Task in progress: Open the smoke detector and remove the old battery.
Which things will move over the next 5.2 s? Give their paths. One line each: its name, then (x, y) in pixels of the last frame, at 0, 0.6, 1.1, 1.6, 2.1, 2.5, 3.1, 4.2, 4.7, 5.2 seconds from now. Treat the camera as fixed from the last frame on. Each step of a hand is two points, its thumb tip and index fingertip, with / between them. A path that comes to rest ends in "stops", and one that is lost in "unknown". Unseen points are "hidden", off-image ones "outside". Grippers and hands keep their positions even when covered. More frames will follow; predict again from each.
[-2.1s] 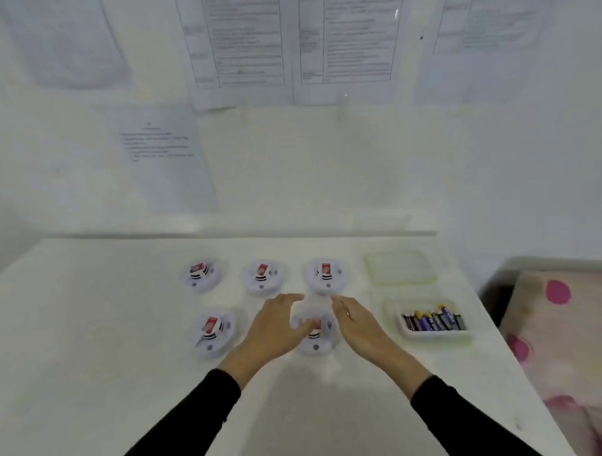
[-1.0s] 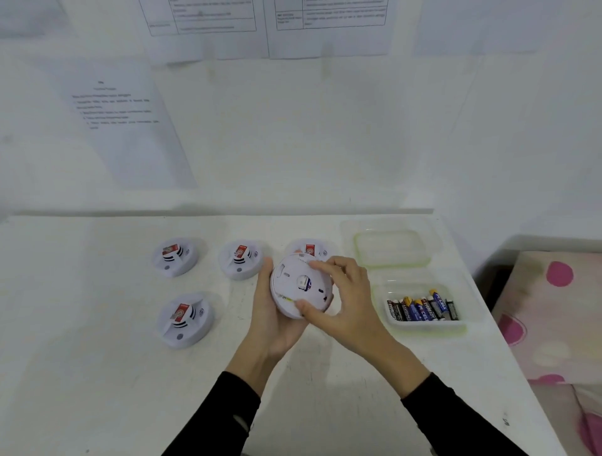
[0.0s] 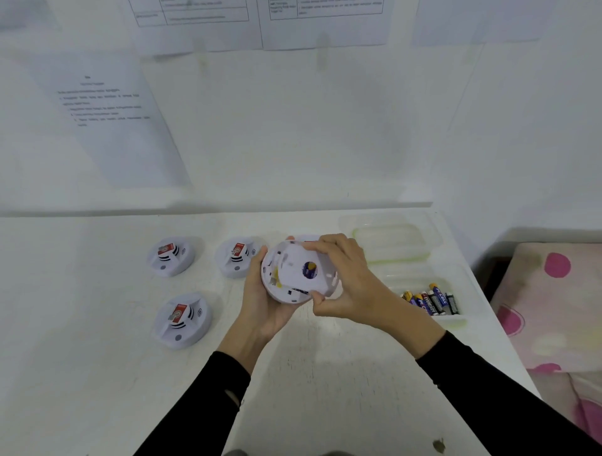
white round smoke detector: (290, 272) (266, 270) (295, 255) (350, 211) (360, 201) (349, 202) (358, 201) (357, 204) (343, 212) (278, 287)
white plastic mounting plate: (309, 270) (324, 330) stops
blue and yellow battery: hidden (284, 271) (314, 259) (367, 218) (380, 205) (385, 238) hidden (377, 243) stops
blue and yellow battery: hidden (275, 270) (305, 256) (358, 216) (366, 206) (353, 207) (363, 207) (395, 189) (374, 244) (386, 245)
left hand: (268, 248)/(298, 243) (245, 251)/(270, 244) (271, 232)/(298, 223) (332, 188)/(354, 186) (341, 182)/(361, 182) (331, 185)/(351, 183) (342, 184)/(363, 184) (342, 187)/(365, 189) (316, 189)/(353, 197) (281, 274)/(289, 269)
right hand: (313, 295)/(303, 246) (332, 350)/(324, 321) (336, 250)/(322, 246) (379, 196)/(375, 205) (387, 190)/(387, 186) (389, 229)/(388, 231) (367, 218)/(375, 187) (407, 182)/(405, 178) (374, 226)/(377, 230) (327, 343)/(319, 314)

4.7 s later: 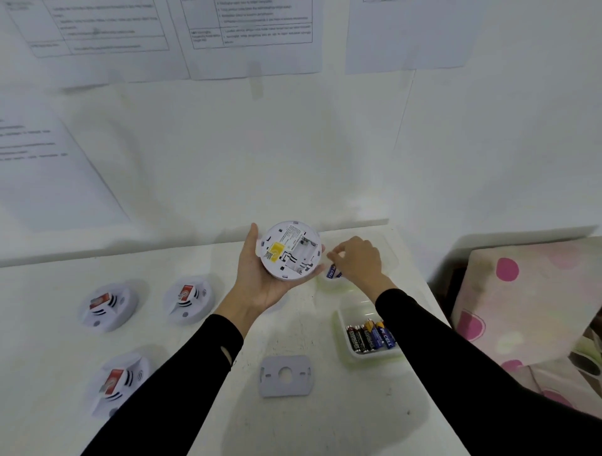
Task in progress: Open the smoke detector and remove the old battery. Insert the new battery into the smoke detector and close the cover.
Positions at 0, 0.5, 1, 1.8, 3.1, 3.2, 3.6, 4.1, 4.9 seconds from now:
white round smoke detector: (291, 250) (228, 336) (244, 363) stops
white round smoke detector: (254, 285) (254, 285) (254, 285) (261, 282) (279, 260) (279, 257) (278, 259) (261, 252) (238, 253)
white plastic mounting plate: hidden hidden hidden hidden (282, 259) (283, 256) (282, 257) (285, 242) (288, 298)
red battery: hidden hidden hidden hidden hidden hidden hidden (279, 261) (255, 250)
red battery: hidden hidden hidden hidden hidden hidden hidden (272, 260) (247, 250)
left hand: (263, 224)/(304, 228) (229, 323)/(241, 313) (241, 343)/(240, 336) (247, 265)/(245, 273) (264, 230)/(298, 242) (263, 228)/(296, 238) (266, 230)/(299, 241) (245, 232)/(278, 235) (219, 235)/(254, 236)
right hand: (331, 252)/(335, 255) (287, 393)/(277, 359) (292, 389)/(278, 350) (259, 311)/(275, 256) (277, 279)/(280, 238) (278, 280)/(278, 234) (284, 287)/(280, 238) (287, 272)/(285, 226) (299, 253)/(285, 244)

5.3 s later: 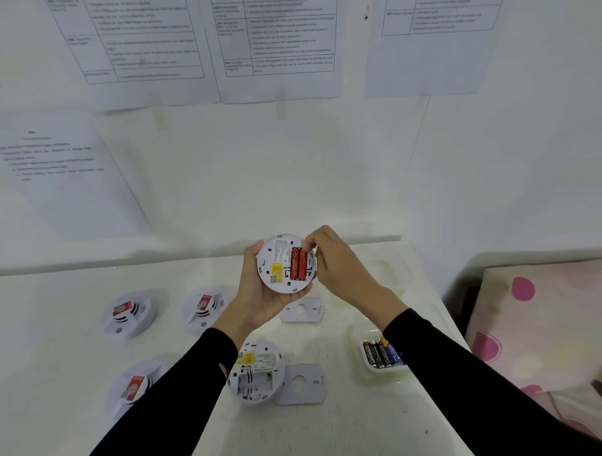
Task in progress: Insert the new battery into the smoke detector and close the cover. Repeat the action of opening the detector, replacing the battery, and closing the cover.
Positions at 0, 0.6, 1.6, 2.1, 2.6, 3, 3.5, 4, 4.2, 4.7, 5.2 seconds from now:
white round smoke detector: (286, 264) (299, 263) (305, 265) (305, 267) (289, 268) (281, 266) (254, 278) (273, 298) (274, 294) (271, 298) (271, 300)
red battery: (303, 264) (329, 247) hidden hidden (364, 285) stops
red battery: (294, 263) (307, 263) (315, 265) (316, 268) (364, 259) (368, 271) (373, 284) stops
left hand: (265, 242)/(301, 249) (282, 244)/(312, 249) (290, 243)/(324, 250) (289, 245)/(322, 254) (277, 250)/(306, 255) (267, 248)/(299, 254) (236, 269)/(264, 268) (254, 275)/(264, 283) (251, 276)/(261, 287) (250, 283)/(254, 298) (232, 313)/(192, 288)
right hand: (323, 252)/(306, 250) (333, 237)/(338, 232) (320, 276)/(317, 239) (317, 287)/(313, 253) (367, 250)/(368, 245) (368, 270)/(371, 275) (310, 316)/(309, 311) (316, 310)/(312, 310) (316, 310)/(312, 311) (313, 309)/(310, 310) (288, 286)/(281, 288)

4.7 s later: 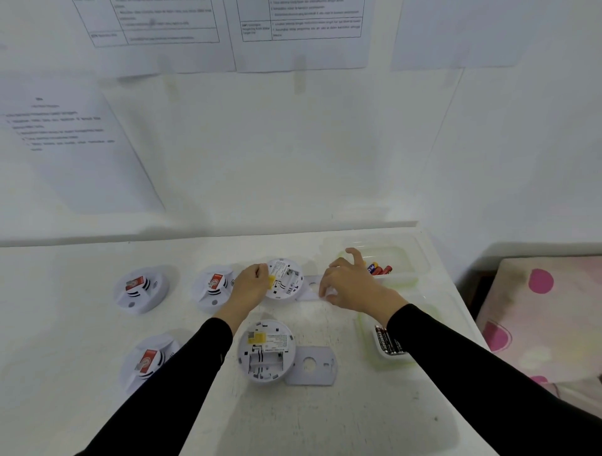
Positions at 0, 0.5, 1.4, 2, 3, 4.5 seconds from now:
white round smoke detector: (215, 287) (215, 285) (274, 269) (248, 258) (182, 264) (304, 248)
white plastic mounting plate: hidden hidden (283, 264) (294, 241) (229, 290) (229, 290)
blue and yellow battery: hidden hidden hidden (267, 256) (215, 261) (356, 258)
blue and yellow battery: hidden hidden hidden (259, 254) (206, 261) (309, 249)
left hand: (261, 264)/(266, 279) (243, 292)/(203, 266) (260, 236)/(289, 237) (228, 234)/(261, 232) (171, 243)/(204, 234) (282, 229)/(309, 227)
right hand: (325, 293)/(322, 293) (301, 268)/(293, 270) (282, 287)/(281, 239) (292, 266)/(290, 223) (252, 242)/(234, 241) (362, 248)/(367, 252)

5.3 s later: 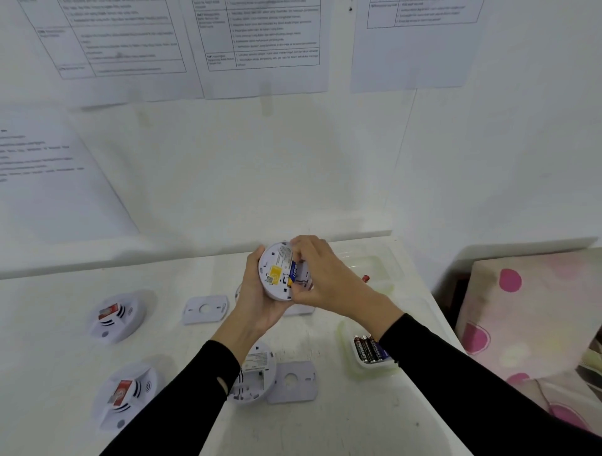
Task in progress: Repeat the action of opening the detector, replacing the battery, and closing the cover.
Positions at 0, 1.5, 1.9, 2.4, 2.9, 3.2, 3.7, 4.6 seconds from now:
white round smoke detector: (283, 271) (181, 302) (179, 303) (173, 306) stops
white round smoke detector: (115, 318) (115, 318) (115, 318) (121, 314) (151, 279) (229, 267) (302, 283) (274, 305)
white plastic mounting plate: hidden hidden hidden hidden (148, 278) (229, 266) (306, 283) (310, 437)
blue and yellow battery: (293, 273) (334, 280) hidden hidden hidden hidden hidden hidden
left hand: (267, 248)/(297, 250) (172, 290)/(177, 300) (173, 291)/(161, 304) (135, 328)/(102, 301) (106, 256)/(154, 247) (203, 241)/(234, 235) (284, 255)/(306, 248) (251, 285)/(282, 285)
right hand: (296, 286)/(295, 258) (341, 267)/(338, 268) (215, 310)/(206, 310) (173, 332)/(166, 313) (188, 289)/(176, 271) (214, 292)/(234, 241) (317, 313)/(302, 259) outside/(304, 405)

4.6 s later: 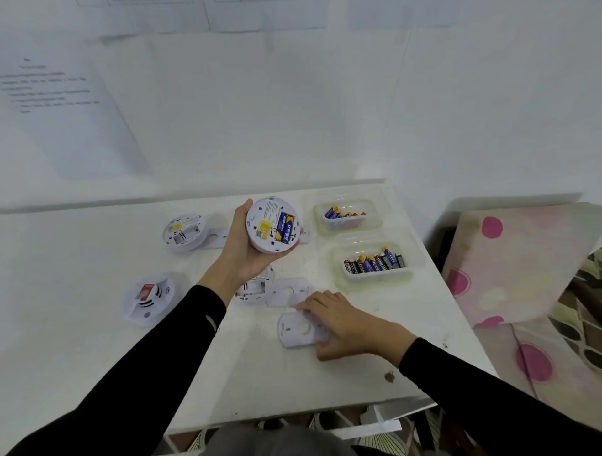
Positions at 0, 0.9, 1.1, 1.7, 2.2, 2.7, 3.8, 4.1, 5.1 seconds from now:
white round smoke detector: (274, 225) (284, 214) (291, 207) (285, 197) (290, 195) (306, 207) (309, 200) (313, 202) (317, 173)
blue and yellow battery: (288, 228) (299, 217) (306, 211) (342, 205) hidden hidden hidden hidden hidden
blue and yellow battery: (280, 227) (291, 215) (298, 209) (291, 196) (296, 195) (314, 211) (320, 198) (322, 200) (327, 169)
left hand: (255, 203)/(281, 206) (266, 189)/(289, 188) (274, 183)/(296, 183) (270, 176)/(290, 175) (275, 174)/(297, 174) (292, 183)/(318, 186) (302, 176)/(328, 183) (302, 177)/(327, 184) (309, 148)/(325, 131)
right hand: (316, 348)/(298, 306) (316, 206)/(309, 205) (317, 197)/(314, 196) (344, 192)/(347, 193) (317, 190)/(310, 172) (317, 200)/(310, 177) (322, 210)/(313, 178) (318, 217)/(314, 180) (321, 190)/(334, 182)

